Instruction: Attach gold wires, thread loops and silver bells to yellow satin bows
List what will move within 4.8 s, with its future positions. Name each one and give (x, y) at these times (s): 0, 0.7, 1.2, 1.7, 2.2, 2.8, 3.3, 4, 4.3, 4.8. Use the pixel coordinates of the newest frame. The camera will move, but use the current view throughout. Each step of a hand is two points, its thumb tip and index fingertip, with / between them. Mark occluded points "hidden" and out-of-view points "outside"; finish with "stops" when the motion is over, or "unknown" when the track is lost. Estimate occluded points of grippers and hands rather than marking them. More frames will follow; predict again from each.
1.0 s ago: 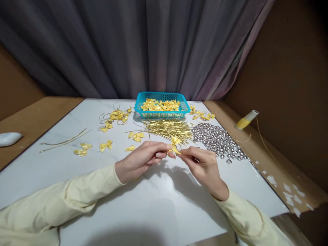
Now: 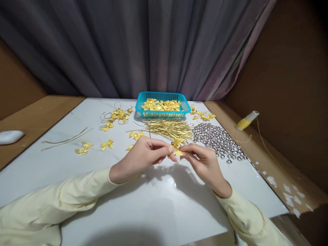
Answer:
left hand: (175, 149)/(176, 160) (176, 150)/(178, 161) (173, 148)/(176, 161) (174, 149)/(174, 161) (174, 147)/(174, 160) (175, 148)/(175, 159) (175, 148)/(175, 161) (172, 151)/(170, 157) (174, 152)/(172, 160) (172, 158)/(175, 168)

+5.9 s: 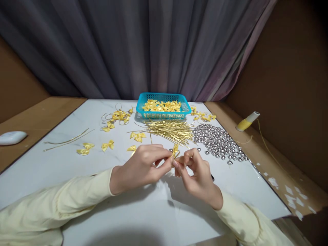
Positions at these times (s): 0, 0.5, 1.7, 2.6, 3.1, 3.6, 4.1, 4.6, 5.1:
yellow satin bow with gold loop and bell: (175, 151) (175, 148) (174, 154) (177, 178) (177, 182) (178, 172) (175, 172) (175, 167) (177, 157)
thin yellow thread: hidden hidden hidden (221, 134) (239, 136) (205, 145) hidden hidden hidden
left hand: (172, 159)/(171, 168) (171, 154)/(172, 162) (172, 164)/(167, 175) (170, 179)/(172, 189) (173, 181)/(173, 189) (176, 172)/(175, 181) (169, 171)/(170, 180) (176, 163)/(168, 181) (178, 152)/(178, 165)
right hand: (177, 166)/(187, 167) (178, 161)/(188, 155) (175, 158)/(178, 165) (227, 127)/(226, 143) (261, 120)/(257, 136) (218, 132)/(212, 136) (177, 179)/(174, 174) (177, 168)/(170, 172) (177, 157)/(169, 155)

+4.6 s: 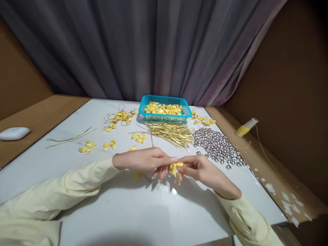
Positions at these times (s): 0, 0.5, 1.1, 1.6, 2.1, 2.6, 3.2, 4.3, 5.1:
yellow satin bow with gold loop and bell: (175, 167) (178, 158) (176, 163) (177, 160) (175, 158) (175, 160) (174, 164) (174, 159) (162, 143)
left hand: (177, 164)/(168, 181) (179, 153)/(179, 166) (176, 158)/(170, 168) (174, 156)/(169, 166) (174, 154)/(170, 165) (175, 153)/(169, 168) (172, 164)/(168, 176) (174, 158)/(170, 171) (163, 142)/(157, 151)
right hand: (178, 168)/(170, 172) (178, 158)/(170, 156) (179, 161)/(181, 179) (175, 165)/(172, 152) (175, 162)/(168, 157) (179, 161)/(176, 171) (178, 164)/(173, 169) (200, 147)/(199, 132) (215, 149)/(206, 130)

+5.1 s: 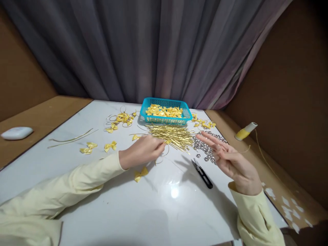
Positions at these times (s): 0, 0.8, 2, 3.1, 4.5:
yellow satin bow with gold loop and bell: (163, 145) (167, 147) (170, 146) (160, 170) (150, 152)
thin yellow thread: hidden (210, 138) (171, 159) hidden hidden
left hand: (164, 144)/(158, 153) (164, 149)/(157, 159) (163, 153)/(160, 162) (155, 172)/(149, 182) (148, 151)/(147, 162)
right hand: (216, 152)/(207, 133) (218, 133)/(214, 128) (187, 139)/(172, 134) (194, 166)/(203, 143) (200, 173)/(199, 168)

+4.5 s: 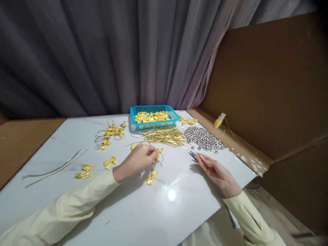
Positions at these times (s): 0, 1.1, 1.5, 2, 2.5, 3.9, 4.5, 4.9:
yellow satin bow with gold loop and bell: (159, 152) (170, 171) (169, 162) (171, 160) (172, 160) (168, 162) (169, 165) (171, 168)
thin yellow thread: hidden hidden hidden hidden hidden (171, 177) (170, 182) (176, 183)
left hand: (158, 152)/(158, 163) (168, 171)/(166, 186) (167, 164)/(164, 178) (170, 165)/(171, 181) (173, 163)/(170, 181) (167, 166)/(162, 181) (167, 170)/(162, 183) (169, 173)/(164, 185)
right hand: (201, 159)/(199, 155) (212, 145)/(210, 141) (180, 169)/(173, 169) (170, 169)/(165, 173) (169, 170)/(166, 178) (174, 168)/(175, 172) (173, 178)/(176, 185) (173, 166)/(177, 175)

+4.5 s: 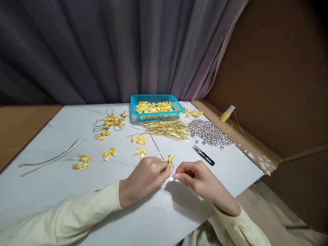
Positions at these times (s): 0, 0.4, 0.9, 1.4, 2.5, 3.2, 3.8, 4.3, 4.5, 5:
yellow satin bow with gold loop and bell: (170, 161) (173, 164) (172, 156) (173, 155) (169, 150) (171, 150) (172, 150) (170, 148) (169, 150) (171, 152)
thin yellow thread: (171, 179) (178, 181) (183, 174) (181, 174) hidden hidden hidden hidden hidden hidden
left hand: (169, 166)/(162, 180) (171, 169)/(165, 182) (172, 161)/(172, 172) (173, 161)/(175, 171) (170, 154)/(168, 167) (166, 152)/(171, 163) (174, 153)/(175, 160) (172, 151)/(173, 158) (170, 153)/(172, 156) (172, 155)/(174, 161)
right hand: (175, 176)/(178, 183) (175, 163)/(180, 172) (183, 158)/(187, 166) (181, 161)/(185, 169) (170, 165)/(168, 165) (170, 160)/(166, 168) (170, 162)/(172, 174) (171, 162)/(170, 166) (177, 163)/(179, 157) (184, 156)/(186, 164)

